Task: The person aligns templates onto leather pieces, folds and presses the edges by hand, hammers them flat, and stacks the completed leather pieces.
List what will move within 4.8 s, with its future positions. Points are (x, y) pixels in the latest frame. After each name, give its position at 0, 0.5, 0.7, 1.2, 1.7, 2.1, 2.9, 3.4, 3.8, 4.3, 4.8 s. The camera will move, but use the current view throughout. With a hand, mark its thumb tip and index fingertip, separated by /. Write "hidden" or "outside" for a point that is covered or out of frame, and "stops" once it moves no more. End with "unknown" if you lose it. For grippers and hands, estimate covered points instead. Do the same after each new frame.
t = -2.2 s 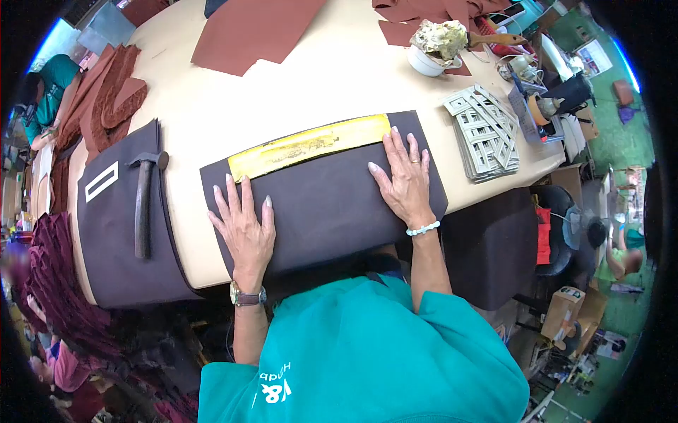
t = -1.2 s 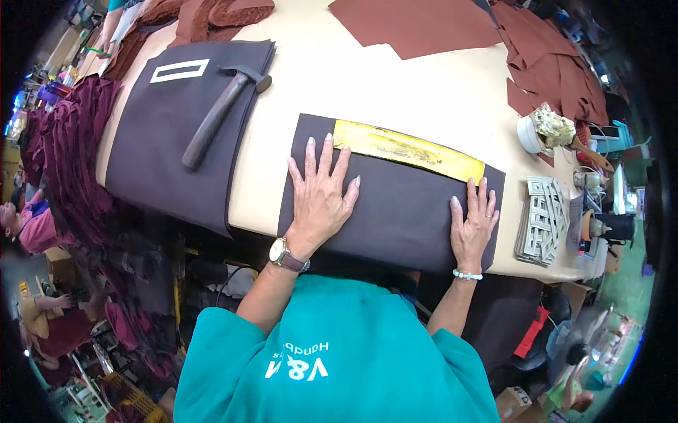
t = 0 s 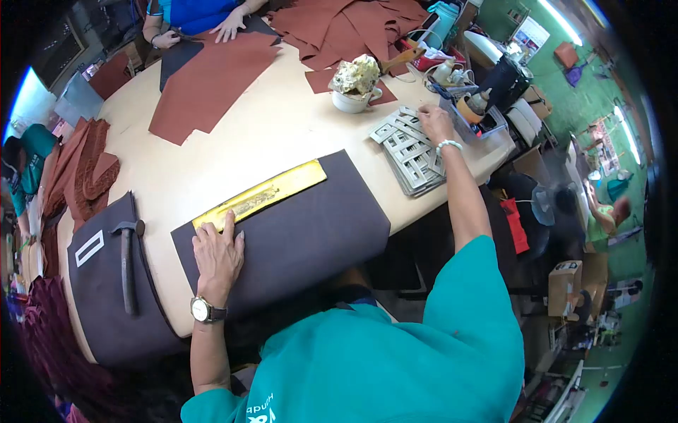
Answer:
yellow template strip: (261, 196) (261, 195) (261, 195) (262, 196) (257, 198) (260, 197) (260, 198) (258, 198) (237, 144) stops
white rectangular slotted frame: (408, 118) (414, 95) (430, 44) (280, 213) (263, 223) stops
left hand: (239, 235)/(227, 211) (240, 236)/(228, 212) (238, 234)/(228, 211) (208, 220)/(212, 206) (223, 239)/(209, 203) (224, 239)/(210, 204) (225, 241)/(212, 204) (224, 242)/(214, 210) (225, 259)/(236, 242) (221, 261)/(234, 243) (219, 265)/(233, 243)
right hand: (419, 114)/(423, 111) (411, 89)/(411, 89) (431, 70)/(430, 66) (322, 200)/(326, 181) (304, 206)/(309, 186) (305, 204)/(310, 183) (303, 202)/(315, 181) (302, 201)/(306, 191) (268, 224)/(264, 211) (291, 218)/(286, 192) (264, 249)/(251, 224)

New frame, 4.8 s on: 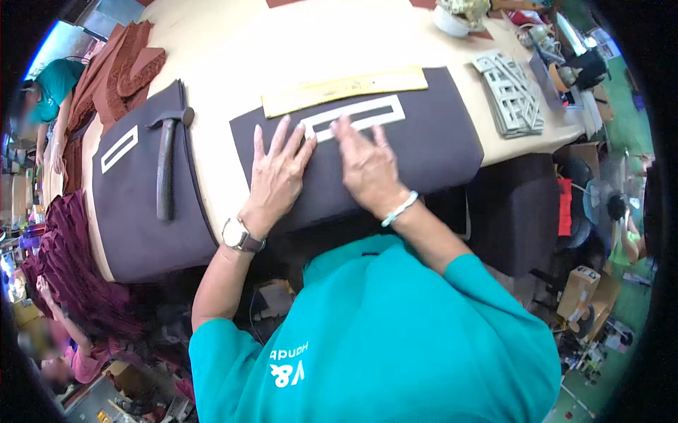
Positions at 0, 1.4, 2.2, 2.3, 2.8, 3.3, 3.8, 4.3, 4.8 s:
dark brown leather panel: (344, 164) (285, 184) (156, 216) (157, 211) (156, 202) (157, 196) (161, 195) (156, 203) (161, 198)
white rectangular slotted frame: (353, 118) (221, 183) (97, 169) (102, 166) (105, 161) (106, 164) (108, 156) (106, 163) (107, 164)
hammer: (166, 160) (166, 160) hidden hidden hidden hidden hidden hidden (215, 119)
left hand: (290, 161)/(312, 136) (199, 260)/(174, 236) (99, 201)/(85, 198) (100, 191)/(85, 193) (119, 155)/(99, 171) (119, 154)/(104, 163) (126, 134)/(105, 146) (131, 130)/(110, 143) (134, 130)/(114, 144)
right hand: (350, 148)/(341, 116) (374, 93)/(376, 47) (158, 116)/(165, 74) (161, 113)/(171, 74) (158, 113)/(173, 75) (164, 114)/(180, 77) (161, 115)/(178, 78) (161, 118)/(174, 80) (223, 79)/(220, 40)

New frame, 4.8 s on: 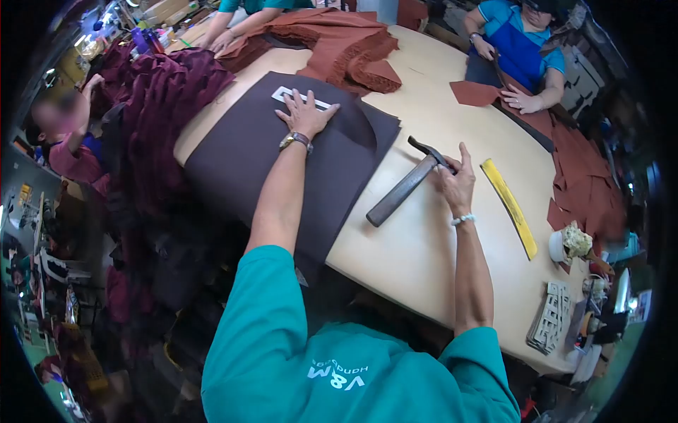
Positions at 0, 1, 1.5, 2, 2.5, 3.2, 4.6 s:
dark brown leather panel: (297, 169) (293, 155) stops
dark brown leather panel: hidden (511, 412) (493, 410) (576, 326) (579, 236) (483, 302) (540, 304)
hammer: (409, 183) (373, 178) stops
left hand: (338, 107)/(308, 92) (301, 103)/(319, 93) (404, 129)/(404, 94) (518, 326)/(534, 289) (519, 210)/(519, 202) (462, 304)/(473, 272) (469, 214)/(475, 199)
right hand: (437, 166)/(457, 141) (532, 359)/(543, 364) outside (604, 282)/(610, 267) (591, 253)/(598, 236) (500, 354)/(520, 346) (561, 307)/(584, 301)

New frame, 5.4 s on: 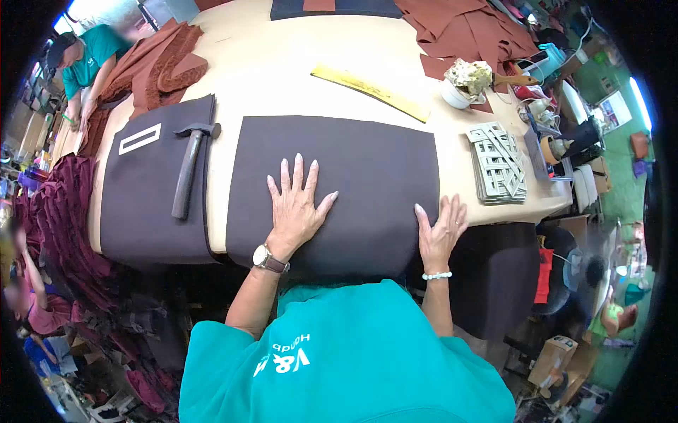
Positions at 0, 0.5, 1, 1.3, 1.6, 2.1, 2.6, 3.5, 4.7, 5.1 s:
yellow template strip: (373, 91) (367, 87) (363, 67) (337, 155) (345, 155) (349, 164) (342, 144) stops
left hand: (333, 196)/(313, 163) (347, 201)/(322, 170) (346, 205)/(321, 172) (337, 205)/(315, 178) (309, 196)/(279, 166) (310, 204)/(286, 176) (299, 179)/(280, 158) stops
right hand: (417, 207)/(450, 192) (388, 110)/(401, 90) (374, 61)/(372, 41) (363, 126)/(365, 100) (404, 179)/(428, 157) (414, 177)/(427, 158) (400, 167)/(410, 151) stops

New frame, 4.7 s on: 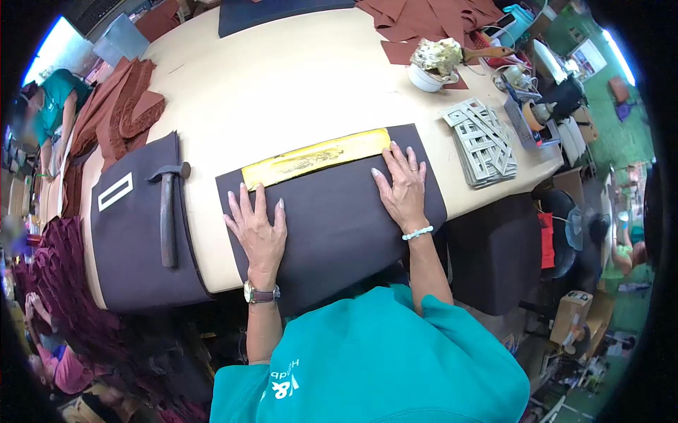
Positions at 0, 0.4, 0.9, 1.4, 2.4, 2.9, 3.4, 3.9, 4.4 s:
yellow template strip: (316, 157) (316, 157) (311, 158) (311, 160) (311, 159) (310, 158) (327, 153) stops
white rectangular slotted frame: hidden hidden hidden hidden hidden hidden (496, 135) (490, 130) (508, 118)
left hand: (279, 205)/(258, 185) (279, 205)/(259, 185) (281, 198)/(259, 183) (290, 197)/(270, 176) (290, 198)/(273, 177) (289, 198)/(273, 175) (291, 181)/(283, 178) (297, 178)/(290, 172) (298, 175)/(289, 174)

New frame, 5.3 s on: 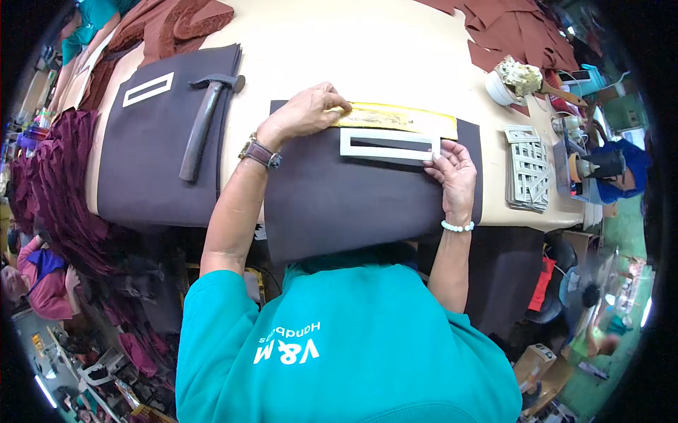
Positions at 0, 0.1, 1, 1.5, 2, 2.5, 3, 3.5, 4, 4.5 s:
left hand: (339, 116)/(348, 107) (340, 123)/(347, 108) (339, 139)/(348, 111) (335, 136)/(347, 111) (337, 135)/(347, 110) (337, 134)/(348, 113) (324, 157)/(343, 144) (319, 152)/(347, 143) (321, 158)/(345, 143) (319, 163)/(331, 145)
right hand: (436, 152)/(440, 143) (433, 152)/(438, 141) (431, 153)/(437, 140) (435, 154)/(443, 142) (433, 152)/(445, 141) (431, 150)/(434, 145) (348, 154)/(354, 125) (438, 152)/(446, 129) (373, 169)/(375, 138) (436, 168)/(441, 145)

